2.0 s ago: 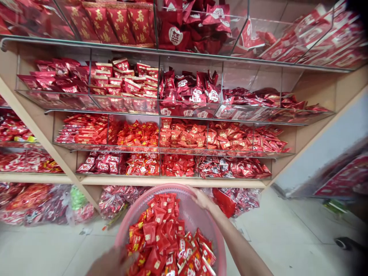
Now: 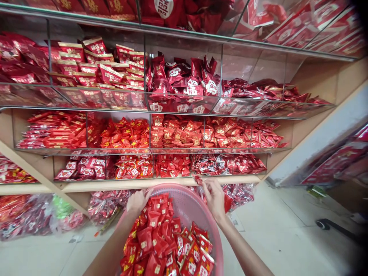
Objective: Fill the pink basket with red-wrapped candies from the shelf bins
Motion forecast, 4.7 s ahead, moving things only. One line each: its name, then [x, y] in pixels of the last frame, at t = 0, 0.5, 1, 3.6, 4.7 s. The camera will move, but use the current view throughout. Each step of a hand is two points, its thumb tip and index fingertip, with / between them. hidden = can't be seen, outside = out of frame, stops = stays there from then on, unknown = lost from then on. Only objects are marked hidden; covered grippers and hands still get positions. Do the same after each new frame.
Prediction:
dark red and white candy packet: [198, 181] [182, 209] hidden [180, 214] [184, 213]
right hand: [204, 186]/[202, 186] [186, 209]/[188, 211] unknown

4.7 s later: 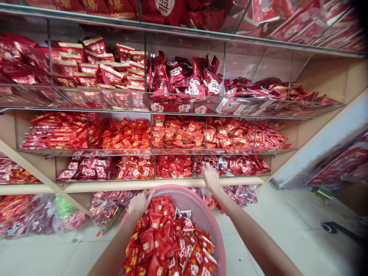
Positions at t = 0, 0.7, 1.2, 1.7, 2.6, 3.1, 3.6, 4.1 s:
red candy packet: hidden [197, 194] [180, 207] [179, 208] stops
right hand: [204, 170]/[203, 171] [208, 184]/[209, 188] [185, 204]/[187, 205] unknown

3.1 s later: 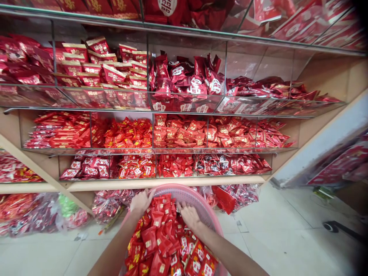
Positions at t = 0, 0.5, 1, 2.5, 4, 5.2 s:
black, white and red candy packet: hidden hidden hidden [225, 162] [189, 215] [189, 215]
right hand: [184, 210]/[177, 202] [189, 214]/[178, 205] [218, 166]/[217, 164] [227, 164]/[225, 168] [195, 204]/[195, 208] [211, 165]/[208, 165]

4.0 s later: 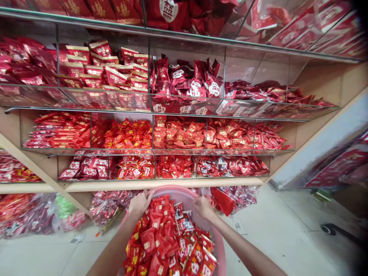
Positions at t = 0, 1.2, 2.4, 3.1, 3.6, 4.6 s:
dark red and white candy packet: hidden hidden [208, 179] [186, 209] [187, 215] [187, 215]
right hand: [194, 205]/[194, 209] [210, 167]/[207, 166] [215, 180]/[216, 182] [192, 208]/[194, 209] unknown

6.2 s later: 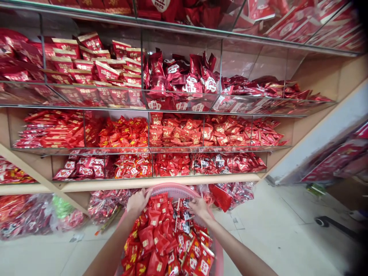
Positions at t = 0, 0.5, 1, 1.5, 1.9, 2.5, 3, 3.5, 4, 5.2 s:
shiny red candy packet: hidden hidden hidden hidden [212, 160] [207, 182] [195, 210] [192, 210] hidden hidden

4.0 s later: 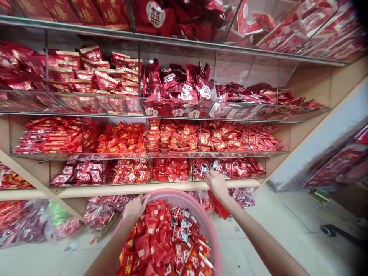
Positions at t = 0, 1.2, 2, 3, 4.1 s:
right hand: [206, 179]/[206, 181] [213, 169]/[210, 170] [188, 205]/[184, 207] [199, 158]/[199, 161] [203, 186]/[202, 191]

